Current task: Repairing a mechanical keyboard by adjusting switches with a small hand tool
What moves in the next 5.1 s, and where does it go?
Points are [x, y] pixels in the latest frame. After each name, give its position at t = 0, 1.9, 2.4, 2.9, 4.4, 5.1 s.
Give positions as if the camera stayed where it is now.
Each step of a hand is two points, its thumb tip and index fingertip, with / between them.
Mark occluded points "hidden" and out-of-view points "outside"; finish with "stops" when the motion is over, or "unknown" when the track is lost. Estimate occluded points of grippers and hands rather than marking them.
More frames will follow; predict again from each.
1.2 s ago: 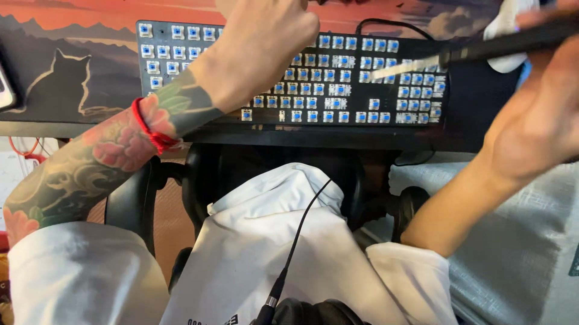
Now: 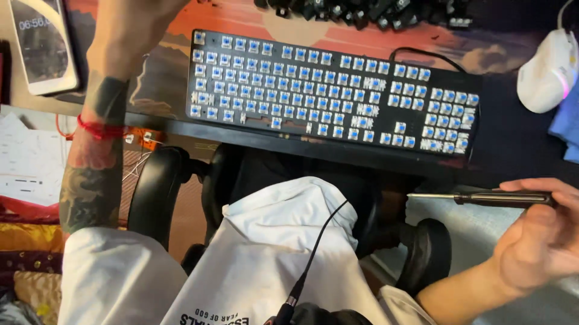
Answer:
black-handled screwdriver: [481, 198] [466, 59] [467, 54] hidden [460, 26] [455, 21]
right hand: [541, 206]/[554, 196] [491, 61]/[495, 60] [488, 54]/[489, 50] [437, 21]/outside [476, 18]/[443, 8] [464, 14]/[431, 9]

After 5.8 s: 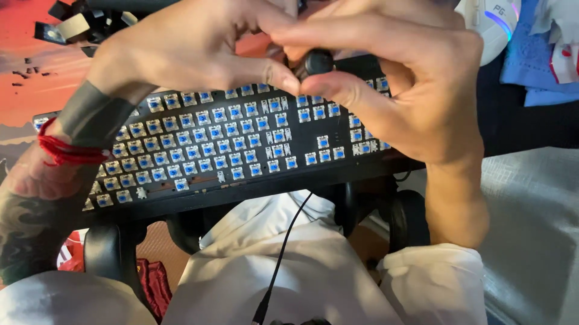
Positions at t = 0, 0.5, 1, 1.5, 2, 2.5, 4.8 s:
black-handled screwdriver: [309, 65] [317, 74] [311, 59] [315, 69] [315, 67] [317, 66] [474, 124]
left hand: [304, 91]/[289, 78] [317, 115]/[292, 68] [309, 103]/[311, 52] [309, 93]/[300, 63] [310, 92]/[309, 58] [306, 89]/[326, 53] unknown
right hand: [296, 74]/[290, 28] [276, 84]/[291, 53] [297, 62]/[308, 37] [288, 80]/[311, 37] [307, 72]/[286, 42] [323, 65]/[305, 45] [494, 159]/[481, 173]

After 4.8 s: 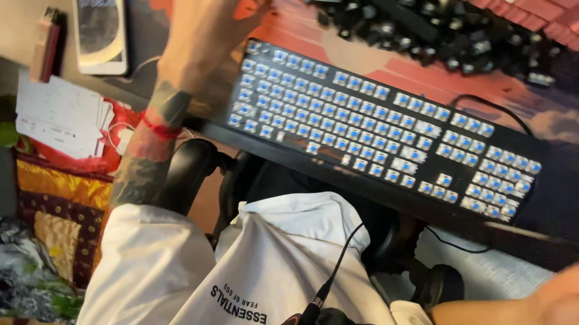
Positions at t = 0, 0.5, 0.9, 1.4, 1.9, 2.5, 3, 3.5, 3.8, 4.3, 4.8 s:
black-handled screwdriver: [556, 240] [317, 108] [264, 69] [253, 54] [239, 48] [225, 55] [218, 60] [209, 60] [198, 54] [203, 47] [208, 40]
right hand: [565, 281]/[541, 288] [345, 122]/[357, 99] [279, 65]/[287, 45] [263, 43]/[278, 28] [247, 37]/[260, 21] [227, 59]/[235, 40] [207, 66]/[212, 45] [213, 51]/[183, 37] [185, 76]/[182, 30] [201, 59]/[160, 22] [206, 50]/[175, 14]

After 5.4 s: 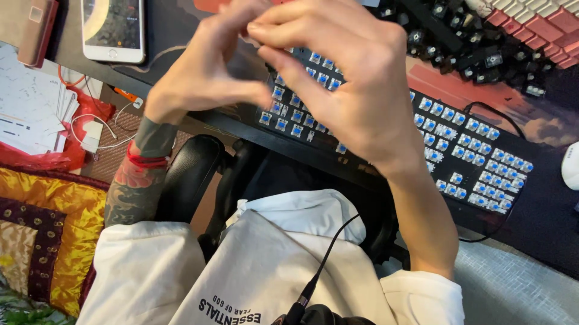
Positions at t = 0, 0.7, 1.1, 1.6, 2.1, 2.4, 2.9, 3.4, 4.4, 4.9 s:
black-handled screwdriver: [278, 42] [281, 48] [280, 48] [280, 40] [270, 54] [286, 49] [273, 52] [264, 46] [276, 40] [340, 34]
left hand: [276, 96]/[277, 39] [270, 78]/[286, 37] [288, 68]/[257, 53] [278, 58]/[276, 39] [272, 73]/[286, 47] [293, 65]/[268, 44] [286, 72]/[270, 53] [282, 69]/[274, 43] [276, 69]/[281, 40] [275, 77]/[276, 66]
right hand: [259, 45]/[258, 38] [263, 52]/[262, 25] [249, 58]/[263, 38] [262, 49]/[245, 12] [260, 63]/[243, 48] [252, 61]/[254, 28] [251, 66]/[250, 22] [279, 63]/[249, 24] [262, 52]/[256, 28] [356, 15]/outside

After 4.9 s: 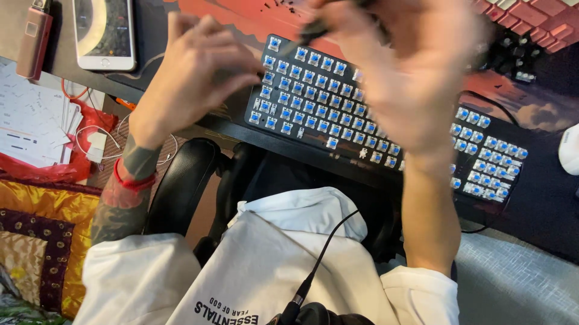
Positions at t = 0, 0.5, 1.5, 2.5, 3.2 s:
black-handled screwdriver: [315, 30] [482, 178] [495, 272] [540, 177] [546, 186]
left hand: [264, 78]/[264, 66] [264, 72]/[246, 73] [158, 55]/[147, 61] [239, 82]/[243, 63] [271, 145]/[258, 68]
right hand: [330, 10]/outside [524, 178]/[556, 158] [532, 272]/[545, 268] [538, 179]/[549, 167] [518, 191]/[515, 171]

